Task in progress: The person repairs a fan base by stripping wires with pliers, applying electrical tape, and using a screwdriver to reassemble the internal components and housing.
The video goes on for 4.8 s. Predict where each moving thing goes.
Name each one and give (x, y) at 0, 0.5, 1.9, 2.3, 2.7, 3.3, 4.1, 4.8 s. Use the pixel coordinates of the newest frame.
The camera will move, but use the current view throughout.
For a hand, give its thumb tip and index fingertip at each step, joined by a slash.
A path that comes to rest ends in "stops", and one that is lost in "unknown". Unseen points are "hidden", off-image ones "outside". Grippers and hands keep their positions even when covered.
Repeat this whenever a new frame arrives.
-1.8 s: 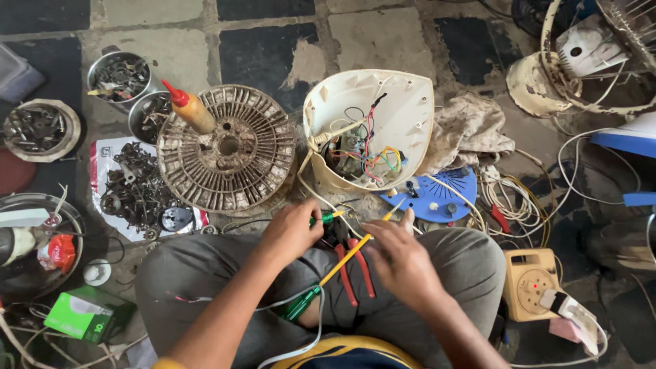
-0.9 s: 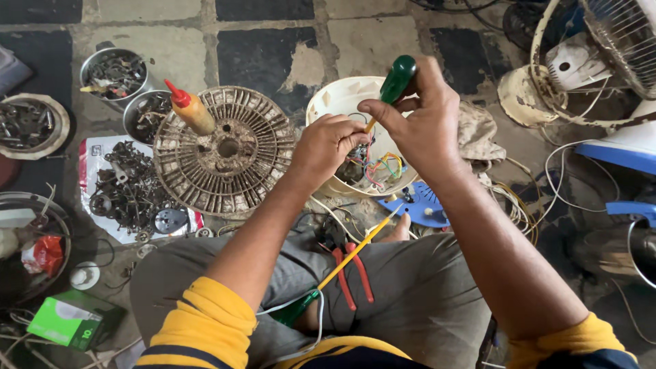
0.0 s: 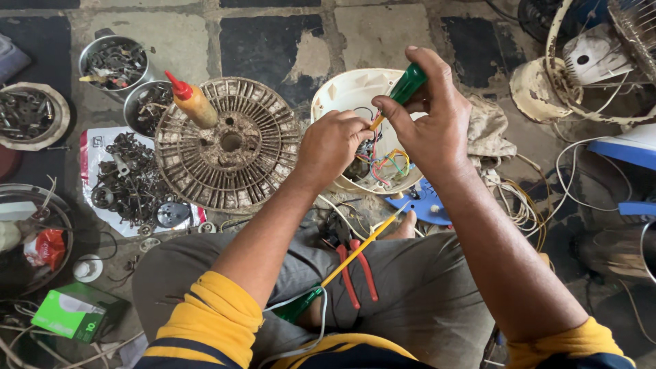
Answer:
short green-handled screwdriver: (396, 98) (383, 113) (386, 114) (381, 117) (384, 115) (376, 118) (375, 118) (535, 173)
left hand: (373, 137)/(368, 131) (344, 130)/(359, 120) (345, 145)/(355, 136) (343, 142)/(353, 134) (344, 142)/(352, 136) (354, 147)/(354, 137) (358, 149)/(357, 139) (340, 136)/(335, 100)
right hand: (376, 101)/(411, 51) (387, 99)/(391, 55) (392, 105)/(398, 52) (388, 105)/(394, 54) (392, 95)/(406, 46) (377, 103)/(390, 59) (383, 106)/(385, 57) (569, 143)/(598, 115)

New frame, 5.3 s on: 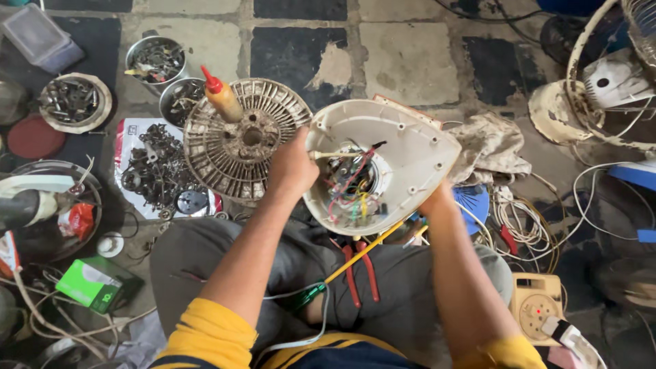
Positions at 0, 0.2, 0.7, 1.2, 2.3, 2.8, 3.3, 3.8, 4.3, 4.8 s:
short green-handled screwdriver: (457, 210) (442, 217) (442, 217) (442, 217) (442, 217) (442, 217) (442, 217) (479, 172) (538, 100) (405, 112)
cream fan base housing with wires: (377, 164) (380, 168) (380, 164) (382, 161) (388, 146) (399, 142) (394, 141) (394, 142) (397, 141) (380, 141)
left hand: (310, 161)/(310, 133) (309, 160)/(308, 137) (311, 156)/(309, 132) (312, 155)/(311, 135) (342, 140)/(342, 98) (355, 147)/(365, 142) (364, 152)/(369, 146) stops
right hand: (420, 162)/(416, 158) (381, 160)/(375, 159) (378, 161)/(371, 160) (386, 154)/(377, 152) (429, 162)/(416, 157) (415, 210)/(412, 206) (375, 238)/(368, 230) (424, 214)/(439, 206) (510, 110)/(558, 83) (392, 118)/(430, 78)

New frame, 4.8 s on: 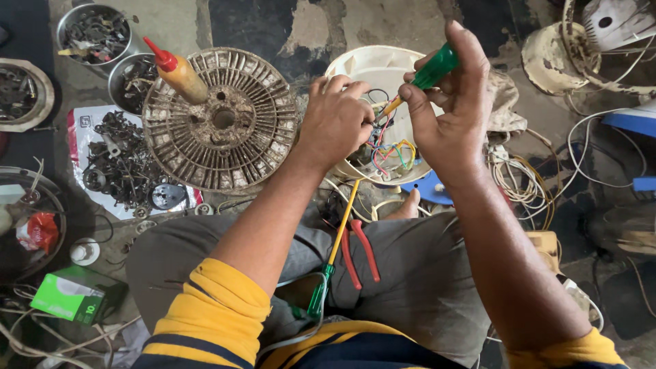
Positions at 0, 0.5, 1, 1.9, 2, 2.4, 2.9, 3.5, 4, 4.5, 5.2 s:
short green-handled screwdriver: (420, 81) (417, 82) (409, 86) (427, 81) (419, 81) (566, 130) (435, 185) stops
cream fan base housing with wires: (384, 113) (384, 113) (383, 113) (407, 102) (403, 103) (419, 108) (406, 112) (403, 109) (404, 114) (398, 111) (399, 112)
red-handled pliers: (353, 239) (353, 239) (353, 239) (353, 239) (353, 239) (353, 239) (353, 239) (413, 246) (435, 111) (413, 100) (417, 116)
left hand: (369, 130)/(370, 123) (367, 131)/(369, 122) (368, 129)/(369, 121) (383, 121)/(390, 112) (383, 120)/(393, 113) (390, 125)/(389, 114) (375, 118)/(381, 108) (356, 111)/(363, 80) (351, 108)/(359, 78) stops
right hand: (404, 90)/(458, 37) (403, 91)/(447, 45) (393, 94)/(434, 49) (422, 89)/(461, 33) (423, 89)/(462, 32) (569, 133)/(609, 136) (410, 222)/(414, 206) (460, 278)/(418, 251) (497, 127)/(468, 100) (464, 93)/(440, 78) (462, 130)/(455, 105)

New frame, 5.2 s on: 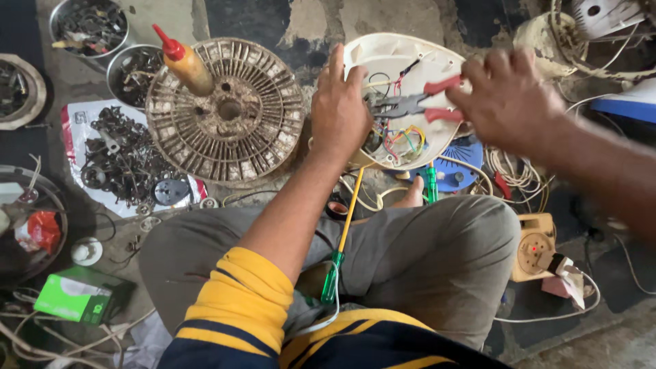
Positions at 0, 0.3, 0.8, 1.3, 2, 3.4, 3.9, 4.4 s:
cream fan base housing with wires: (402, 100) (415, 107) (412, 101) (410, 105) (426, 106) (437, 94) (430, 114) (427, 106)
red-handled pliers: (420, 104) (421, 99) (423, 92) (435, 97) (473, 159) (491, 170) stops
left hand: (353, 99)/(359, 70) (355, 93)/(363, 71) (360, 98)/(368, 75) (362, 89)/(372, 68) (445, 177)/(443, 160) (489, 38)/(460, 43) (506, 88)/(478, 90) (463, 78)/(441, 87)

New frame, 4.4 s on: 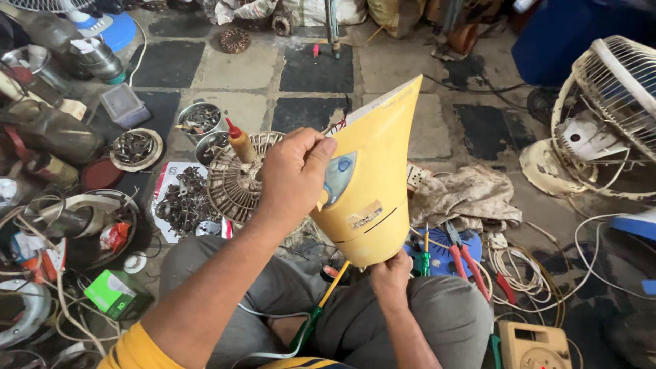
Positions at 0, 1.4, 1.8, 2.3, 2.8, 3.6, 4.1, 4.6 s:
cream fan base housing with wires: (366, 179) (385, 181) (391, 187) (379, 182) (374, 163) (379, 183) stops
left hand: (332, 143)/(328, 151) (383, 236)/(378, 232) (386, 243)/(394, 230) (284, 238)/(286, 229) (346, 224)/(324, 197) (329, 250)/(324, 238) (298, 265)/(303, 258) (311, 277)/(313, 271)
right hand: (375, 248)/(375, 245) (404, 222)/(389, 215) (410, 222)/(392, 216) (391, 224)/(377, 215) (414, 210)/(402, 200) (403, 222)/(394, 220) (492, 253)/(499, 247) (467, 251)/(491, 243)

